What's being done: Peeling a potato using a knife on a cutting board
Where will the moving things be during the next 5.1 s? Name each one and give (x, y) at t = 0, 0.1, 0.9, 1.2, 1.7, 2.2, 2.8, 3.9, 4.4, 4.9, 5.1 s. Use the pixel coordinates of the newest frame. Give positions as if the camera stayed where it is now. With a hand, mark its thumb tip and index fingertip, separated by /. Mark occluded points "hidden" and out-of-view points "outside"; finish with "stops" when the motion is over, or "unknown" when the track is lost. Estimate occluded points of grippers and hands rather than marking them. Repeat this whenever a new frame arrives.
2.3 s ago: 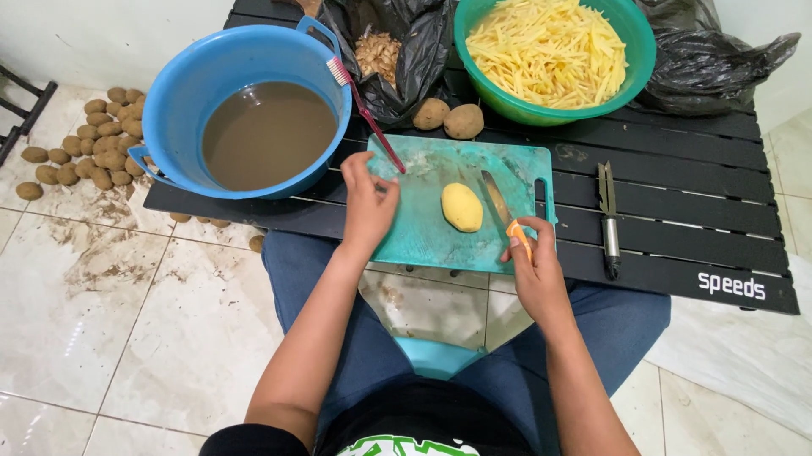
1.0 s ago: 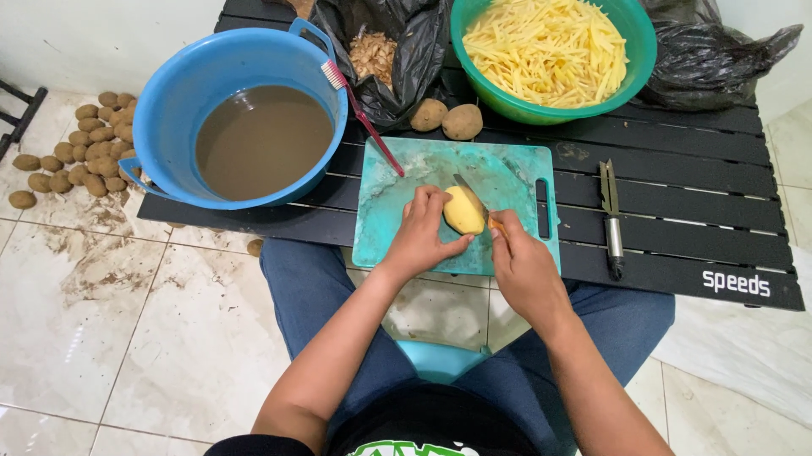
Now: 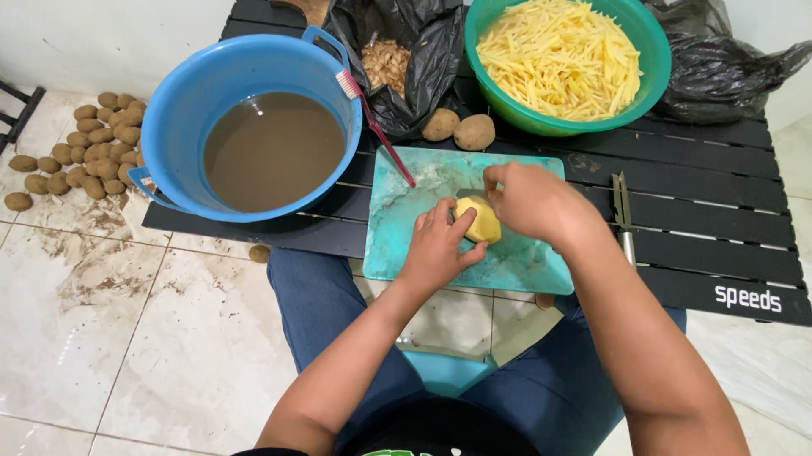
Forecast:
knife with orange handle: (483, 194) (482, 193) (486, 213) (495, 212) (491, 214) (495, 220) (503, 217) (500, 226) (502, 224) (504, 233) (500, 231)
right hand: (493, 192)/(487, 194) (494, 197)/(487, 198) (499, 236)/(491, 227) (507, 226)/(495, 216) (502, 234)/(494, 224) (508, 243)/(497, 231) (512, 246)/(504, 236) (507, 260)/(502, 241) (506, 258)/(501, 240) (506, 263)/(501, 247) (503, 266)/(500, 248)

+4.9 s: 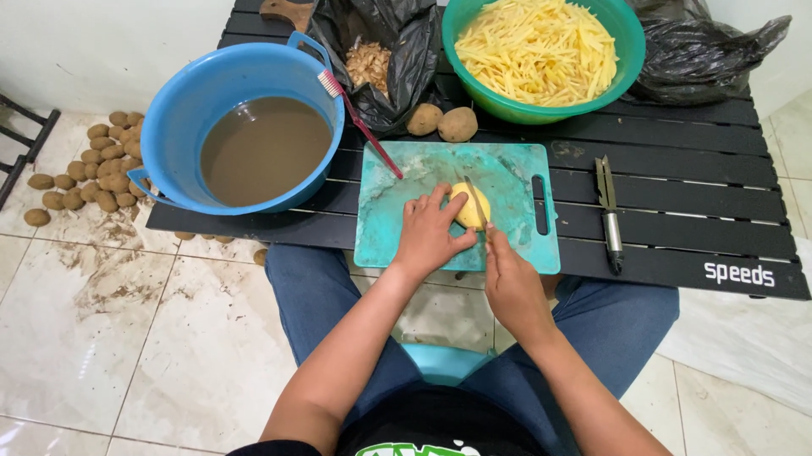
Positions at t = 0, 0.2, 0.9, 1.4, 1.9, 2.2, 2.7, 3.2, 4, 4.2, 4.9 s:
peeled yellow potato: (471, 206) (469, 206) (480, 211) (472, 199) (476, 188) (471, 185) (460, 179) stops
knife with orange handle: (483, 219) (481, 218) (495, 204) (485, 192) (495, 193) (487, 186) (484, 188) (476, 195) (475, 189) (475, 188) (474, 195)
left hand: (473, 234)/(463, 200) (472, 234)/(463, 199) (478, 229)/(481, 201) (478, 214)/(470, 182) (480, 206)/(469, 174) (477, 201)/(465, 171) (532, 19)/outside (549, 93)/(571, 48) (526, 120)/(534, 99) (529, 123)/(535, 99) (522, 121)/(527, 89)
right hand: (486, 248)/(483, 233) (484, 251)/(482, 234) (505, 220)/(496, 211) (493, 215)/(485, 201) (504, 221)/(497, 202) (497, 217)/(491, 198) (490, 223)/(489, 196) (480, 227)/(478, 201) (477, 216)/(473, 200) (477, 213)/(473, 201) (472, 220)/(470, 206)

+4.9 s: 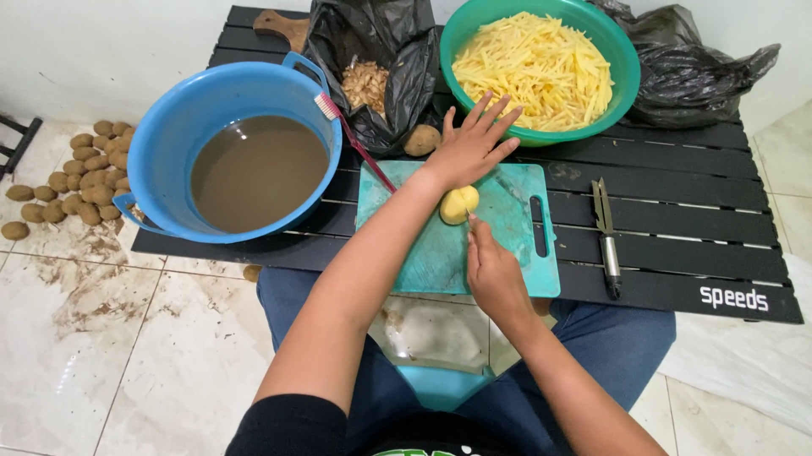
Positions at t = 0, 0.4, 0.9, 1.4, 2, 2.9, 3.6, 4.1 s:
knife with orange handle: (471, 215) (471, 213) (473, 217) (469, 217) (477, 230) hidden (472, 232) hidden
left hand: (518, 142)/(524, 109) (518, 143)/(521, 106) (515, 145)/(520, 119) (508, 143)/(514, 122) (515, 199)/(521, 179) (519, 200)/(516, 192) (511, 196)/(508, 193) (505, 201)/(503, 190)
right hand: (469, 241)/(466, 226) (471, 237)/(478, 241) (471, 234)/(478, 245) (467, 233)/(473, 243) (468, 235)/(468, 234) (472, 238)/(472, 238) (463, 237)/(465, 241) (457, 235)/(462, 242)

